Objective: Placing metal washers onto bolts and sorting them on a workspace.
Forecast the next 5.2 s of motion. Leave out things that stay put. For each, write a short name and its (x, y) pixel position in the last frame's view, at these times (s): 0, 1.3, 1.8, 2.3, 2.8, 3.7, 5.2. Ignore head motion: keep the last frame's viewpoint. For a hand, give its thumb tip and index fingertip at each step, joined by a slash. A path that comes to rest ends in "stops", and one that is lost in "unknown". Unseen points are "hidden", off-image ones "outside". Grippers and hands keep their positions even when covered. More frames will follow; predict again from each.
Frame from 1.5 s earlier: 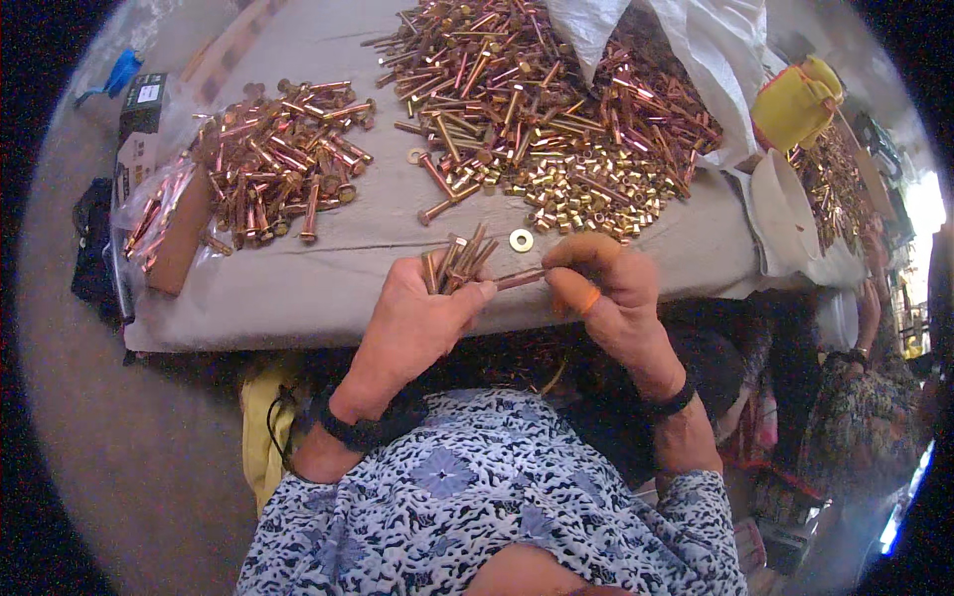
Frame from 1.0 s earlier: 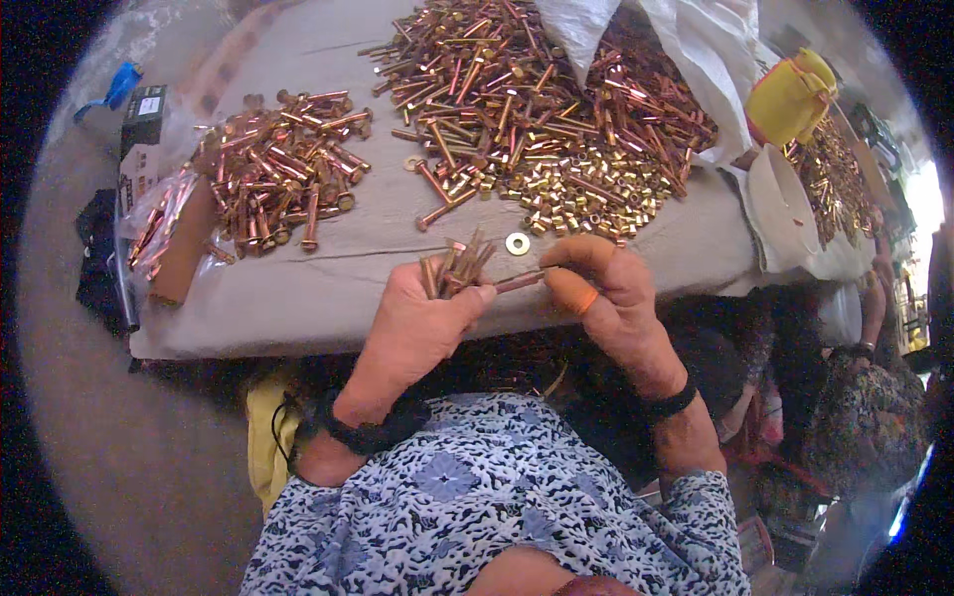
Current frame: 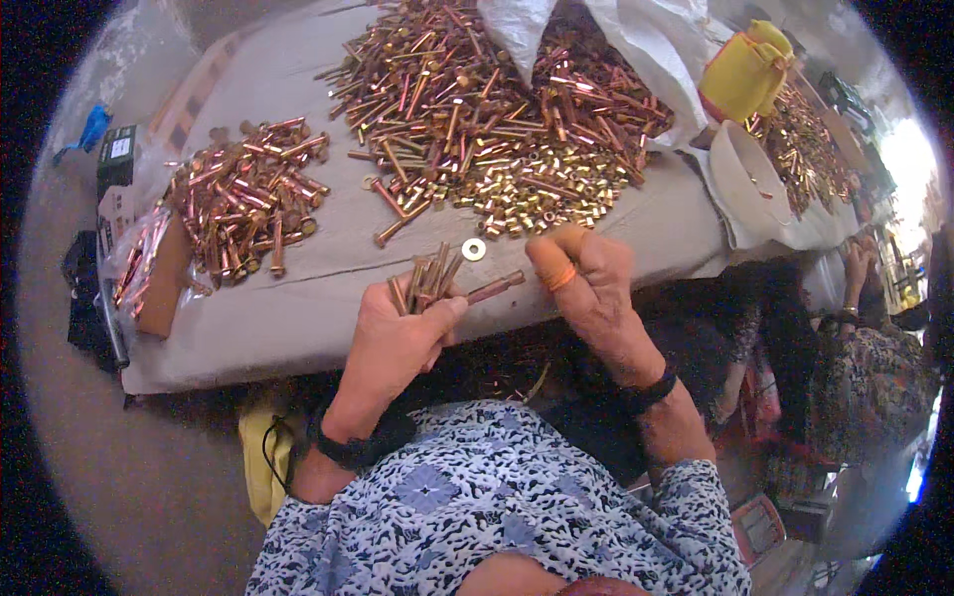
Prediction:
bunch of brass bolts: (425, 282) (417, 277) (417, 262) (439, 283) (427, 283) (405, 283) (408, 282)
copper-colored anchor bolt: (490, 289) (479, 292) (475, 278) (493, 295) (224, 124) hidden hidden
copper-colored anchor bolt: hidden hidden hidden hidden hidden (447, 286) (461, 266)
flat brass washer: (473, 249) (473, 249) (473, 249) (473, 249) (473, 249) (479, 252) (447, 285)
left hand: (461, 296)/(456, 306) (442, 296)/(430, 292) (442, 290)/(430, 283) (471, 300)/(464, 302) (199, 145)/(202, 147) (438, 294)/(427, 305) (439, 288)/(441, 298)
right hand: (528, 266)/(534, 254) (507, 269)/(511, 258) (515, 263)/(518, 247) (517, 285)/(521, 266) (534, 247)/(528, 229) (485, 258)/(488, 246) (590, 197)/(587, 162)

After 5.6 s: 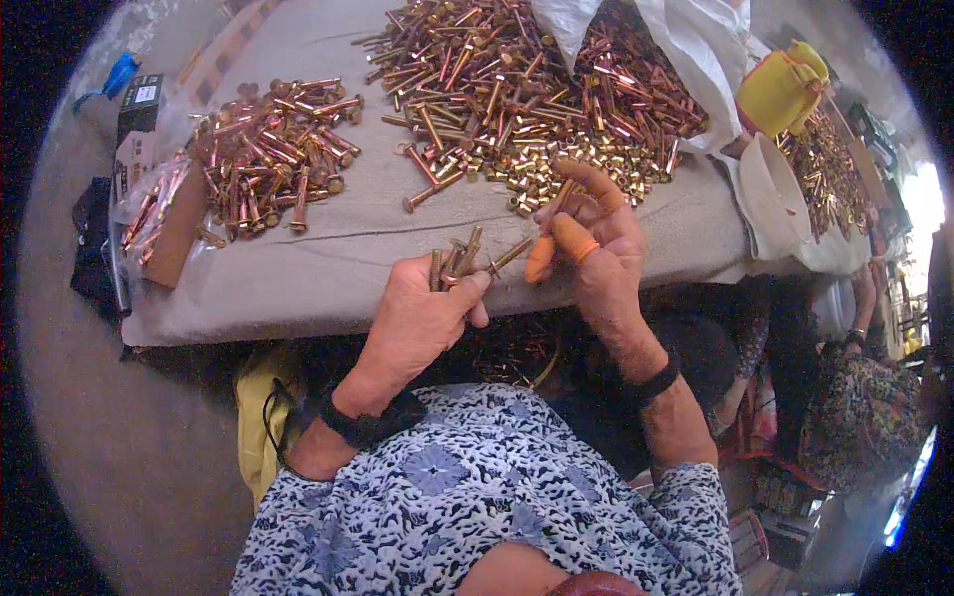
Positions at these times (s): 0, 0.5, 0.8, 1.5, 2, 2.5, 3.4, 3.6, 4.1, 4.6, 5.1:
bunch of brass bolts: (455, 262) (444, 258) (449, 264) (453, 225) (414, 228) (378, 234) (418, 245) (409, 242) (440, 246) (398, 242) (427, 253)
copper-colored anchor bolt: (508, 256) (506, 255) (510, 263) (522, 230) (506, 247) (537, 214) (532, 219) (574, 232) (517, 239) (453, 231) (483, 253)
flat brass washer: (493, 270) (487, 268) (490, 261) (498, 242) (479, 259) (503, 222) (508, 234) (536, 229) (489, 245) hidden hidden
copper-colored metal sleeve: (558, 204) (540, 236) (517, 260) (540, 222) (521, 238) (587, 201) (546, 212) (614, 232) (538, 231) (458, 226) (487, 249)
left hand: (484, 278)/(482, 292) (478, 271)/(477, 288) (484, 268)/(486, 282) (484, 235)/(487, 248) (449, 235)/(458, 233) (415, 242)/(424, 238) (453, 255)/(457, 252) (447, 256)/(452, 254) (479, 256)/(479, 255) (432, 252)/(435, 259) (457, 271)/(457, 280)
right hand: (557, 219)/(562, 166) (566, 225)/(563, 212) (545, 243)/(546, 245) (519, 236)/(519, 224) (484, 251)/(508, 243) (524, 214)/(545, 207) (518, 225)/(525, 217) (518, 232)/(533, 222) (504, 244)/(510, 228) (528, 197)/(528, 183) (537, 211)/(531, 199)

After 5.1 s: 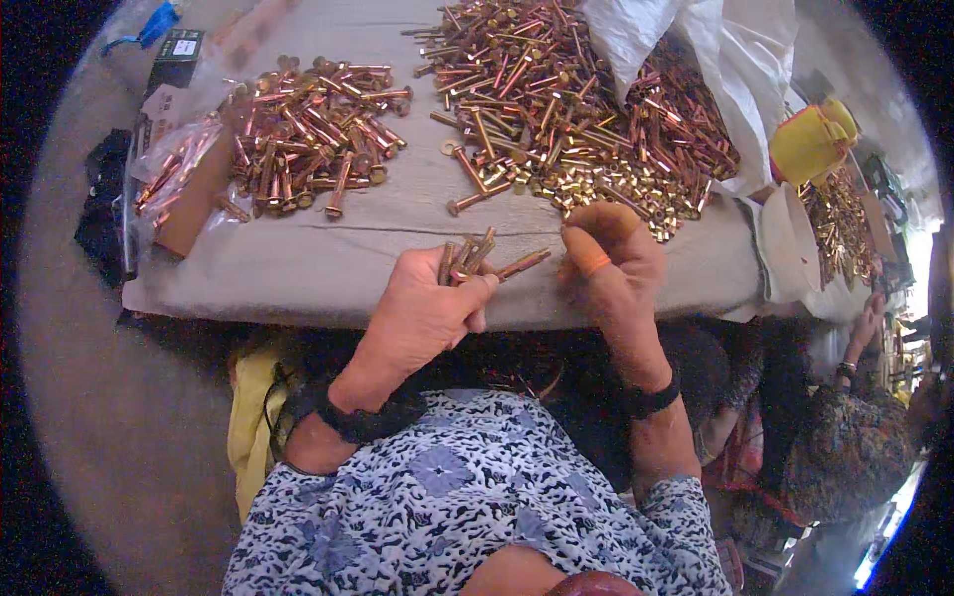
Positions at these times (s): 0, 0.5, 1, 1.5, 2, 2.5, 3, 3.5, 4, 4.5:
bunch of brass bolts: (465, 258) (474, 265) (470, 268) (485, 273) (478, 263) (476, 259) (478, 261) (496, 273) (419, 185) (369, 213)
copper-colored anchor bolt: (520, 265) (528, 281) (523, 286) (529, 273) (533, 267) (536, 268) (532, 273) (552, 288) hidden hidden
copper-colored metal sleeve: (525, 262) (531, 280) (526, 284) (532, 273) (536, 266) (537, 267) (535, 271) (555, 286) hidden hidden
left hand: (493, 280)/(490, 288) (504, 293)/(501, 295) (498, 298)/(495, 299) (499, 287)/(492, 278) (500, 284)/(498, 285) (503, 283)/(500, 288) (506, 289)/(505, 291) (519, 296)/(514, 299) (419, 196)/(416, 207) (392, 221)/(390, 241)
right hand: (577, 232)/(571, 219) (565, 271)/(563, 251) (560, 287)/(555, 268) (560, 257)/(562, 268) (572, 248)/(571, 246) (574, 253)/(578, 249) (574, 252)/(574, 245) (582, 262)/(583, 268) (583, 241)/(581, 247) (497, 205)/(488, 167)

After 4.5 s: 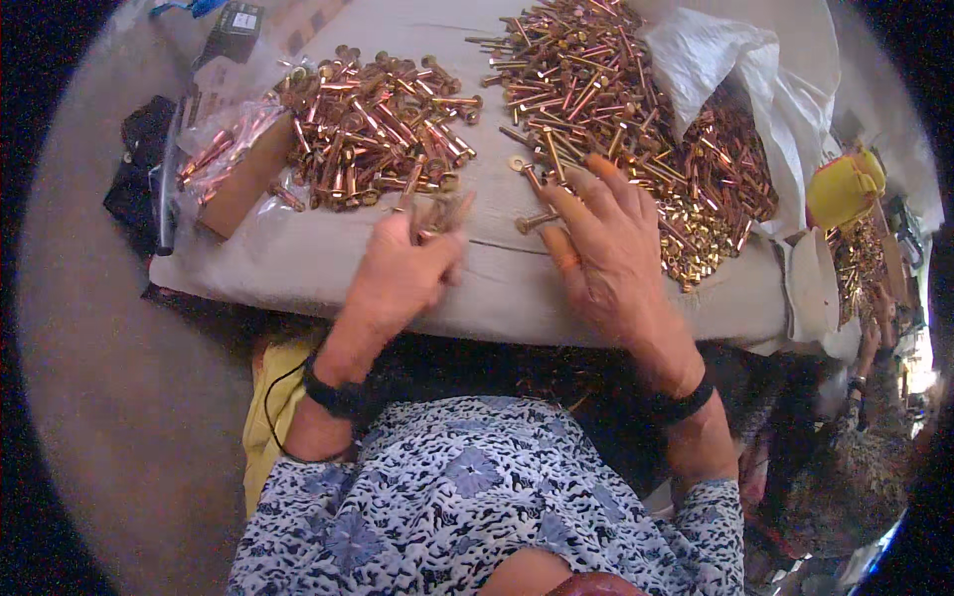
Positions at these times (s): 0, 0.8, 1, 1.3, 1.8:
bunch of brass bolts: (435, 218) (472, 240) (488, 255) (508, 271) (520, 266)
flat brass washer: (517, 162) (525, 215) (527, 229) (539, 245) (557, 269)
left hand: (458, 229)/(454, 248) (497, 251)/(495, 269) (512, 269)/(508, 286) (534, 291)/(531, 310) (545, 284)/(549, 283)
right hand: (561, 226)/(556, 189) (554, 195)/(546, 180) (547, 243)/(540, 223) (548, 301)/(544, 267) (676, 242)/(679, 222)

